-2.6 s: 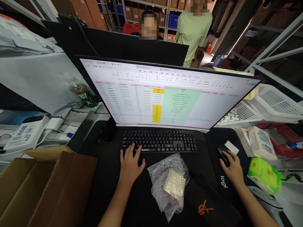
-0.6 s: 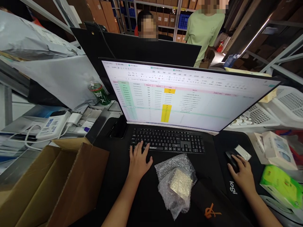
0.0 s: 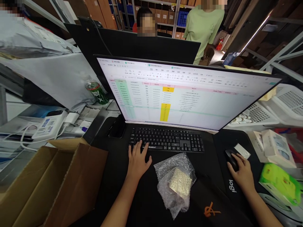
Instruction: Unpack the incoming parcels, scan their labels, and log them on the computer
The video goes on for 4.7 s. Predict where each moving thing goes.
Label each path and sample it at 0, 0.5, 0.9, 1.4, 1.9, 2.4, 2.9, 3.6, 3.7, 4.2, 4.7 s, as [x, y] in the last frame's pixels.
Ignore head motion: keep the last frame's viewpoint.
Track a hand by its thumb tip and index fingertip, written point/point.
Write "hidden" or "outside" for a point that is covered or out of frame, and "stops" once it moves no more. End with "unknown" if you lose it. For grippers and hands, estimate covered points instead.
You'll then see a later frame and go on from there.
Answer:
left hand: [148, 155]/[148, 143] [148, 154]/[148, 143] [147, 153]/[146, 143] [146, 148]/[144, 139] stops
right hand: [228, 163]/[231, 155] [230, 162]/[234, 153] [236, 159]/[239, 151] [167, 148]/[164, 139] [165, 146]/[164, 138] [165, 144]/[164, 136] [171, 142]/[173, 133] [166, 143]/[166, 135] [165, 144]/[165, 136] [166, 142]/[165, 136] [157, 145]/[156, 138]

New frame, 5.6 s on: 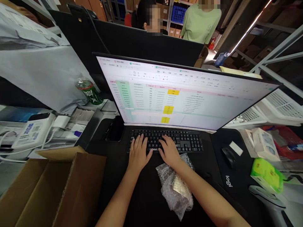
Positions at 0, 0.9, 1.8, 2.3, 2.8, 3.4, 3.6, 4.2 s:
left hand: [150, 148]/[147, 138] [144, 152]/[143, 144] [144, 152]/[142, 146] [144, 152]/[141, 146] [150, 149]/[146, 138] [143, 155]/[140, 144] stops
right hand: [160, 148]/[158, 141] [163, 147]/[160, 144] [161, 148]/[158, 142] [162, 147]/[161, 139] [162, 147]/[160, 140] [172, 146]/[170, 139] [195, 148]/[193, 140] [224, 158]/[228, 150]

